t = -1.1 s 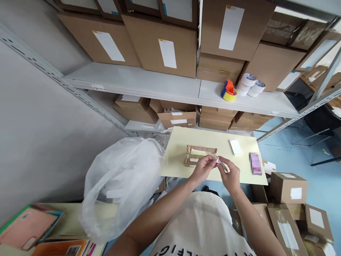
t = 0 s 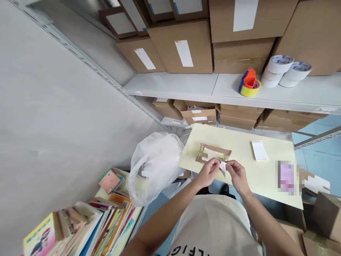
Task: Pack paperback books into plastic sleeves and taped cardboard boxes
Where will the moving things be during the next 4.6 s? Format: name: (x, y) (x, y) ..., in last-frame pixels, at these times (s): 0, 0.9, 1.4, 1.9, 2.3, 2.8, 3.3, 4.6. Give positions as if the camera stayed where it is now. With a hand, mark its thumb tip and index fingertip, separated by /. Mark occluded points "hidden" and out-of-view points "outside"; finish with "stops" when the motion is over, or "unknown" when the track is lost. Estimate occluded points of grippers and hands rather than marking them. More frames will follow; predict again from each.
white adhesive label: (223, 167) (220, 145) (203, 150) (216, 145) (215, 156) (213, 165) (213, 156) (212, 157)
white label backing paper: (222, 171) (185, 108) hidden hidden hidden hidden hidden hidden
left hand: (222, 163)/(218, 168) (181, 108)/(181, 107) (202, 161)/(205, 152) (209, 165)/(212, 155) (211, 163)/(212, 160) (206, 162)/(203, 165) (205, 152)/(204, 148) (206, 165)/(211, 153)
right hand: (227, 163)/(225, 166) (220, 153)/(220, 158) (207, 150)/(208, 155) (212, 162)/(209, 156) (223, 161)/(225, 155) (224, 164)/(224, 166) (221, 156)/(222, 157) (213, 165)/(219, 155)

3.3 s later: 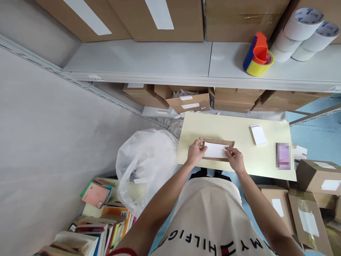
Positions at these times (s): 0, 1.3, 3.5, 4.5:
small taped cardboard box: (216, 149) (215, 150) outside hidden
white adhesive label: (216, 150) (215, 151) outside hidden
left hand: (206, 147)/(203, 142) (210, 161)/(213, 146) outside (230, 178)/(227, 168)
right hand: (225, 150)/(225, 149) (218, 159)/(221, 147) unknown

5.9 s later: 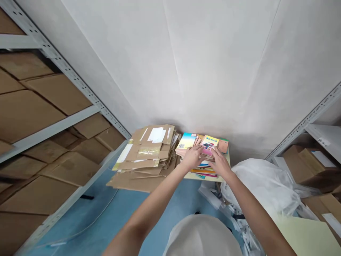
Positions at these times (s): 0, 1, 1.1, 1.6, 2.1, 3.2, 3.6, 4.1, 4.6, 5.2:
small yellow and pink paperback: (209, 146) (203, 160) (207, 160) (279, 224) outside outside outside outside outside outside
left hand: (205, 158)/(206, 150) (200, 167)/(205, 167) (202, 170)/(208, 169) (259, 222)/(260, 222) outside outside outside outside outside outside
right hand: (211, 163)/(209, 149) (213, 176)/(211, 168) (215, 180)/(214, 171) (288, 245)/(318, 247) outside outside outside outside outside outside

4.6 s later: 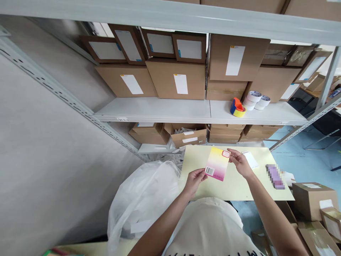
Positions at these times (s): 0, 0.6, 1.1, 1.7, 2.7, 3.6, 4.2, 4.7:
small yellow and pink paperback: (217, 164) (217, 165) (218, 164) (226, 161) (198, 168) (193, 157) stops
left hand: (205, 172)/(207, 170) (211, 171)/(209, 169) (212, 170)/(211, 167) (217, 166)/(217, 168) (197, 173)/(194, 172) (191, 164)/(189, 161) (208, 147)/(207, 140) unknown
right hand: (229, 156)/(225, 150) (227, 153)/(225, 154) (224, 154)/(223, 157) (236, 158)/(234, 155) (202, 170)/(202, 171) (195, 164)/(198, 159) (230, 139)/(233, 132) (241, 108)/(239, 109)

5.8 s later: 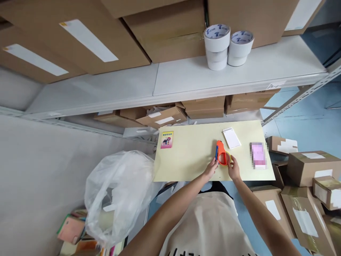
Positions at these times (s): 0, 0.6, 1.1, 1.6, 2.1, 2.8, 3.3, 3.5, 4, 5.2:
translucent white plastic sleeve: hidden hidden (109, 199) (100, 202) (22, 243) (114, 186) (161, 166) (173, 165) (180, 165) (182, 165)
left hand: (219, 159)/(218, 156) (181, 180)/(182, 174) (106, 216)/(102, 211) (112, 214)/(103, 203) outside (59, 203)/(63, 192) (154, 186)/(157, 170) (177, 175)/(177, 162) (187, 176)/(183, 162) (163, 145)/(164, 144)
right hand: (227, 161)/(229, 156) (205, 163)/(210, 154) (119, 205)/(114, 206) (105, 200)/(109, 202) outside (131, 164)/(146, 156) (192, 169)/(196, 170) (200, 165)/(202, 166) (199, 173)/(198, 161) (165, 144)/(171, 140)

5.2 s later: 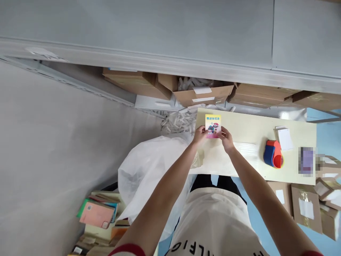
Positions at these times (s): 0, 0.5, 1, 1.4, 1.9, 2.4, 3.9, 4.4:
small yellow and pink paperback: (213, 126) (243, 158) (242, 157) (242, 157) (253, 160) (245, 156) (243, 155) (236, 158)
translucent white plastic sleeve: (224, 156) (224, 156) (224, 156) (224, 156) (234, 154) (229, 155) stops
left hand: (208, 132)/(209, 131) (237, 163)/(239, 153) (241, 167)/(241, 157) (241, 170)/(241, 159) (257, 169)/(252, 160) (250, 164)/(248, 163) (245, 158)/(243, 156) (236, 165)/(229, 157)
right hand: (217, 133)/(218, 128) (248, 162)/(247, 161) (251, 167)/(252, 159) (249, 162)/(249, 156) (258, 166)/(259, 163) (241, 170)/(241, 156) (240, 164)/(241, 155) (242, 166)/(245, 158)

